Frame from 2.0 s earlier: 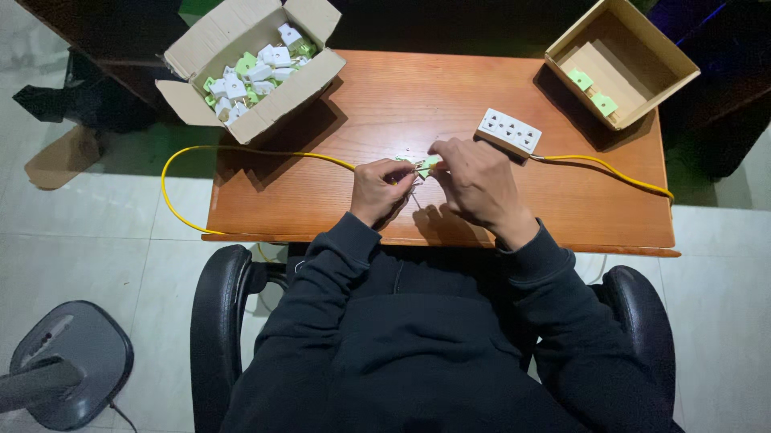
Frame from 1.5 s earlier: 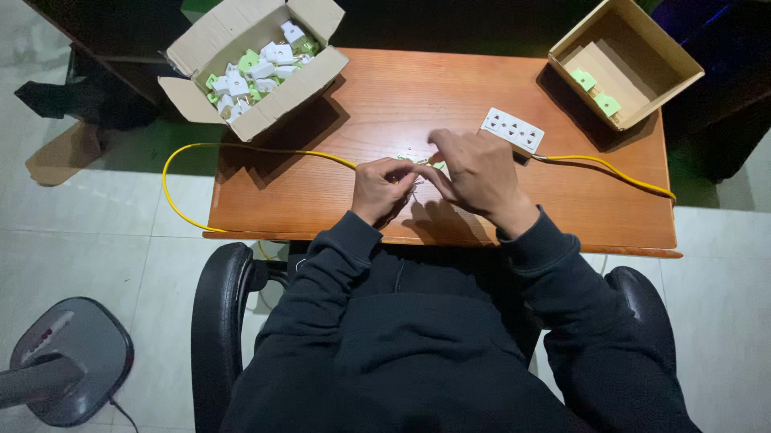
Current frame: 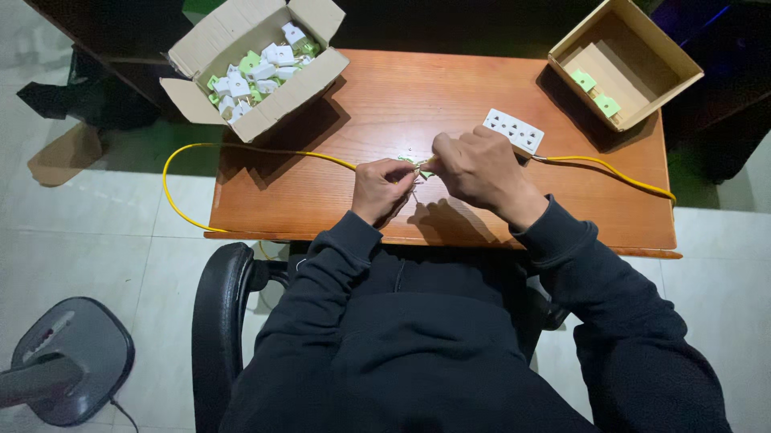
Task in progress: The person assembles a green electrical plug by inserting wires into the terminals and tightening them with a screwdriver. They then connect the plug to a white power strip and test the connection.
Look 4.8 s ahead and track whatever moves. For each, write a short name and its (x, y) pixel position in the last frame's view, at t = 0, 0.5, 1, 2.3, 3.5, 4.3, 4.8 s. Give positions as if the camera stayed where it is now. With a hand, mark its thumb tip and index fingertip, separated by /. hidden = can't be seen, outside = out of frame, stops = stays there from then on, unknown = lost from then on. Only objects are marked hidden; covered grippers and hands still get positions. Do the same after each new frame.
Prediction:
orange-handled screwdriver: (430, 161) (432, 159) (434, 158) (433, 165) (453, 133) (448, 145) (442, 139)
left hand: (413, 173)/(415, 168) (414, 175)/(416, 169) (417, 174)/(414, 170) (410, 174)/(409, 178) (400, 162)/(393, 147) (414, 177)/(408, 162) (413, 177)/(407, 164)
right hand: (430, 158)/(446, 156) (430, 159)/(445, 151) (428, 160)/(439, 143) (423, 171)/(448, 164) (453, 133)/(452, 126) (446, 154)/(447, 152) (417, 165)/(424, 165)

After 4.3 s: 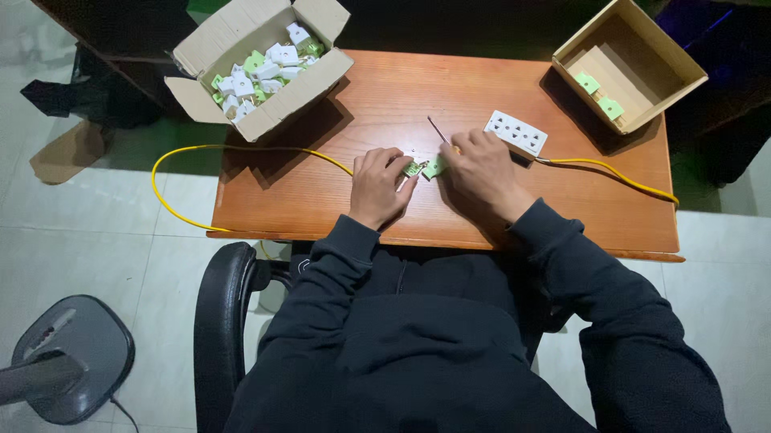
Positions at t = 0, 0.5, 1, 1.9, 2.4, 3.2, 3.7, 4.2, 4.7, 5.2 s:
orange-handled screwdriver: (452, 146) (446, 140) (446, 140) (451, 149) (456, 163) (457, 166) stops
left hand: (417, 178)/(411, 162) (415, 178)/(410, 164) (415, 171)/(415, 164) (410, 165)/(412, 154) (408, 165)/(405, 149) (408, 167)/(407, 159) stops
right hand: (449, 155)/(450, 153) (420, 165)/(426, 165) (418, 172)/(417, 168) (461, 163)/(464, 156) (471, 160)/(467, 157) (472, 158)/(467, 167) (465, 172)/(466, 133) (469, 156)/(459, 150) (469, 159)/(463, 141) (473, 148)/(460, 144)

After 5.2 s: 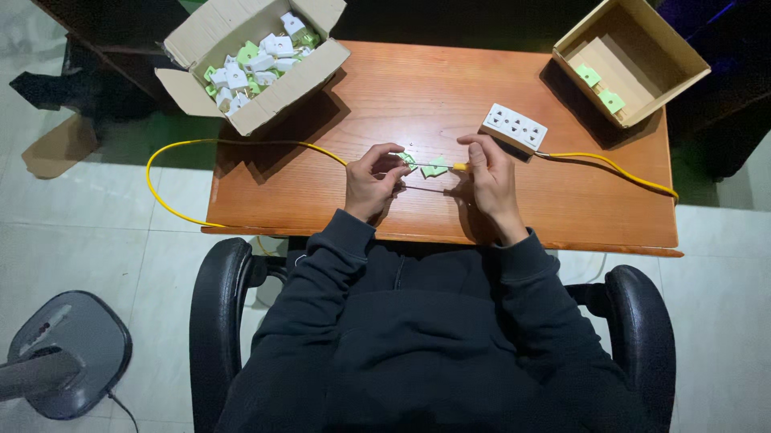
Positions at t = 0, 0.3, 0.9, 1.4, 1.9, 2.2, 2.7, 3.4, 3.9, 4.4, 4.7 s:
orange-handled screwdriver: (454, 166) (456, 160) (474, 145) stops
yellow cable: (278, 142) (278, 142) (278, 143) (277, 142) (276, 144) (297, 165) stops
metal plug pin: hidden hidden hidden hidden (391, 181) (438, 147) (435, 159) (429, 153) stops
metal plug pin: (402, 164) (402, 164) (401, 160) (400, 157) (424, 173) (445, 172) (439, 174) (429, 172) stops
left hand: (409, 168)/(401, 149) (409, 168)/(401, 149) (406, 165)/(398, 146) (403, 164)/(392, 146) (382, 186)/(380, 185) (422, 166)/(422, 164) stops
right hand: (471, 144)/(459, 139) (463, 158)/(466, 128) (460, 161)/(464, 153) (410, 166)/(411, 167) (432, 177)/(434, 175) (452, 177)/(453, 175) (445, 172)/(444, 169) (437, 172)/(436, 168) stops

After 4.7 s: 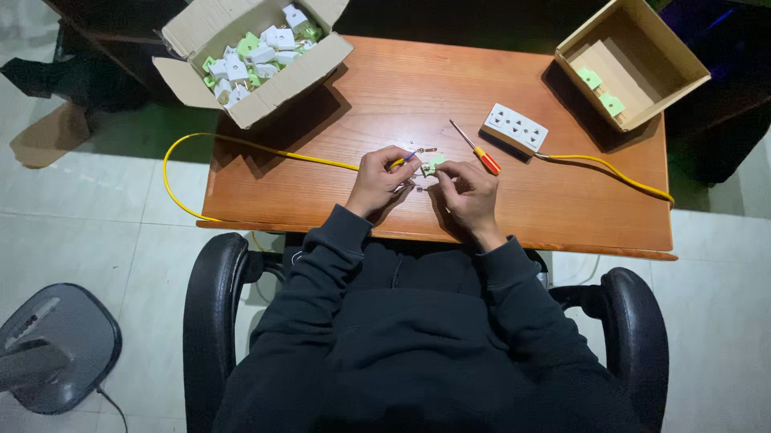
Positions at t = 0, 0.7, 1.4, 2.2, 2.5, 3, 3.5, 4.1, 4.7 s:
orange-handled screwdriver: (476, 149) (476, 149) (476, 149) (476, 149) (477, 150) (469, 159) (453, 163) (444, 160) (444, 152)
right hand: (438, 170)/(436, 167) (433, 169)/(434, 168) (432, 168)/(431, 167) (442, 167)/(438, 158) (480, 164)/(491, 145) (482, 152)/(476, 153) (464, 155)/(461, 160) (443, 158)/(445, 144) (446, 153)/(458, 138)

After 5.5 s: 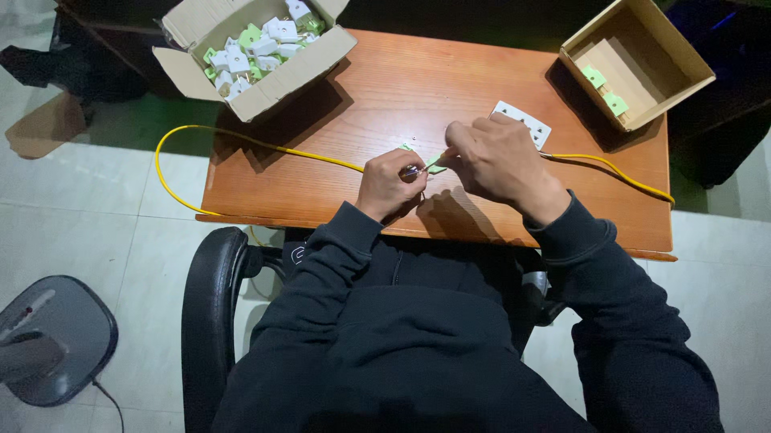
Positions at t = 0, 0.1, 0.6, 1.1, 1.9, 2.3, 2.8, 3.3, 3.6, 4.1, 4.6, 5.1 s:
orange-handled screwdriver: (443, 156) (443, 157) (442, 164) (443, 169) (445, 172) (456, 167) (444, 170) (449, 166) (454, 163) (474, 143) (460, 139) (444, 132)
metal plug pin: hidden hidden hidden (435, 184) (436, 182) (434, 181) (435, 180) (435, 179) (434, 178) (432, 180) (429, 181) (420, 168)
metal plug pin: (420, 171) (421, 171) (428, 175) (434, 176) hidden hidden hidden hidden hidden hidden (428, 186) hidden
left hand: (430, 172)/(422, 170) (428, 172)/(422, 170) (430, 176)/(424, 174) (430, 185)/(428, 179) (434, 184)/(429, 179) (434, 182)/(428, 178) (432, 185)/(427, 180) (431, 183)/(425, 180) (430, 182)/(424, 180) (431, 181)/(425, 176) (421, 183)/(422, 177) (410, 173)/(416, 169)
right hand: (442, 157)/(454, 144) (442, 158)/(465, 146) (442, 165)/(455, 158) (446, 171)/(454, 167) (445, 168)/(462, 160) (451, 184)/(460, 160) (444, 171)/(458, 163) (447, 168)/(461, 158) (442, 171)/(465, 155) (462, 150)/(484, 139) (464, 150)/(478, 151) (432, 173)/(424, 160)

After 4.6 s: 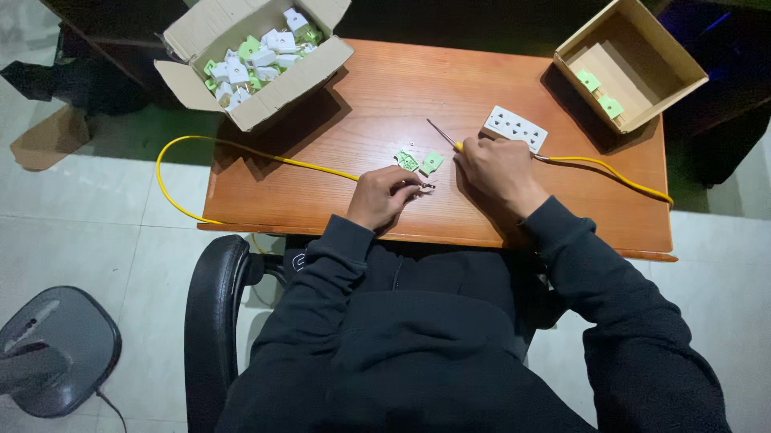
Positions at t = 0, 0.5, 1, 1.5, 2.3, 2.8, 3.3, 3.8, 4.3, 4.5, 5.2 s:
orange-handled screwdriver: (455, 144) (436, 139) stops
green plug base half: (406, 160) (406, 160) (411, 167) (411, 175) stops
metal plug pin: (428, 186) (418, 173) (424, 178) (429, 183) hidden hidden hidden hidden hidden hidden hidden
left hand: (419, 188)/(421, 182) (409, 178)/(414, 175) (398, 171)/(412, 161) (406, 185)/(409, 163) (413, 183)/(409, 164) (413, 182)/(414, 168) stops
right hand: (462, 155)/(475, 156) (430, 178)/(421, 166) (429, 178)/(426, 171) (430, 169)/(426, 170) (430, 158)/(432, 163) (428, 159)/(434, 164) (438, 174)/(442, 175) (433, 169)/(431, 167) (427, 172)/(429, 172) (434, 165)/(434, 168) (443, 171)/(432, 169)

